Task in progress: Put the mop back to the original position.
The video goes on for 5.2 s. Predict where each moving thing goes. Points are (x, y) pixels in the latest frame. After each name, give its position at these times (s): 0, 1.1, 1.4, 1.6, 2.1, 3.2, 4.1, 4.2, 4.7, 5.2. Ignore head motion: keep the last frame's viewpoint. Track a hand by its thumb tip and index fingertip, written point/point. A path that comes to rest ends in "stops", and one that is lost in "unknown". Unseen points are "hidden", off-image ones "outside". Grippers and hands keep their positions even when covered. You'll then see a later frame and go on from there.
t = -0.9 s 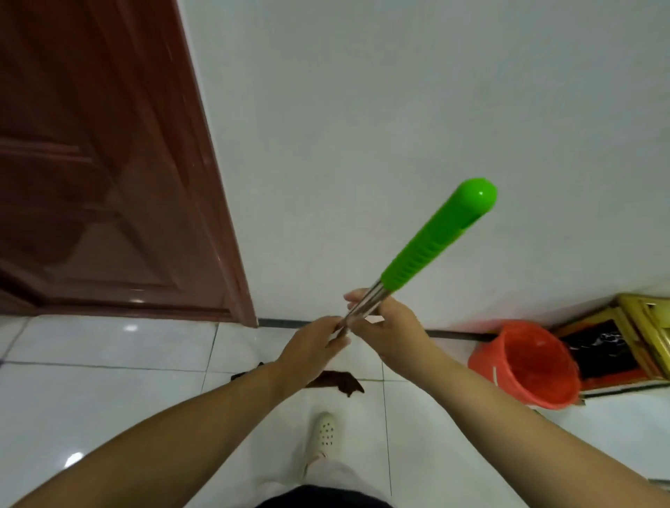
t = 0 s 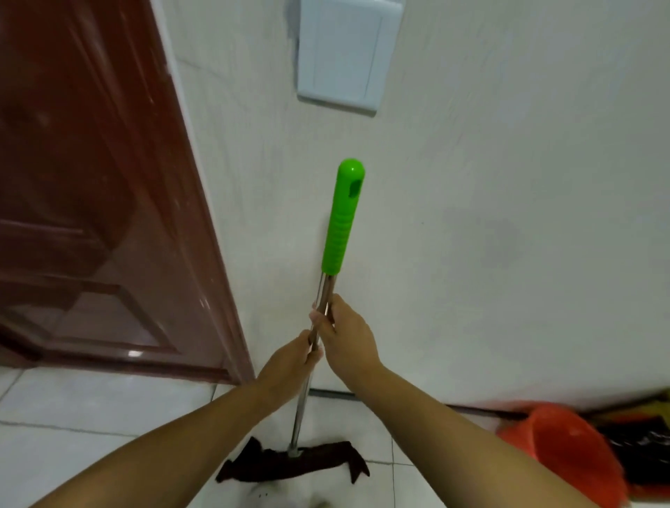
flat mop with green grip: (316, 330) (325, 358) stops
left hand: (320, 344)/(325, 346) (325, 373)/(335, 374) (405, 446)/(407, 457) outside outside outside outside outside outside outside
right hand: (314, 309)/(316, 314) (361, 400)/(358, 388) (431, 497)/(424, 479) outside outside outside outside outside outside outside

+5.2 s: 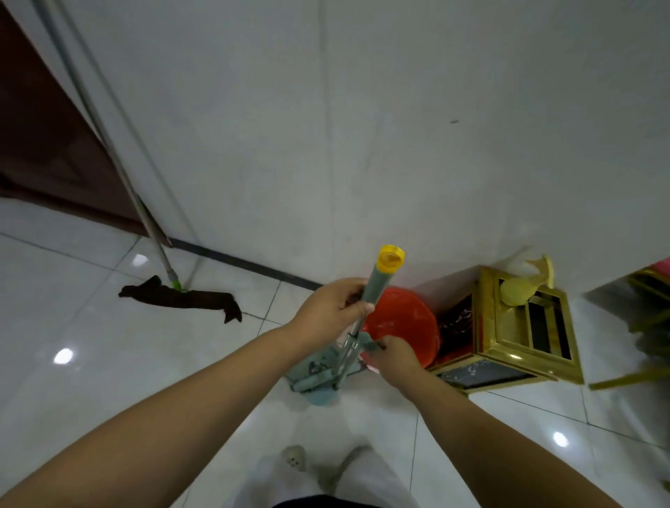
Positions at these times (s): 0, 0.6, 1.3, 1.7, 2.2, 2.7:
gray-green broom and dustpan set: (351, 340) (331, 277) (313, 252) (308, 243) (311, 245) (319, 253)
left hand: (372, 303)/(381, 288) (345, 204)/(349, 193) (315, 153)/(319, 140) (305, 136)/(307, 125) (318, 146)/(317, 134) (327, 172)/(322, 163)
right hand: (362, 342)/(367, 358) (347, 261)/(348, 268) (325, 232)/(326, 236) (319, 222)/(317, 226) (331, 221)/(330, 223) (337, 232)/(335, 226)

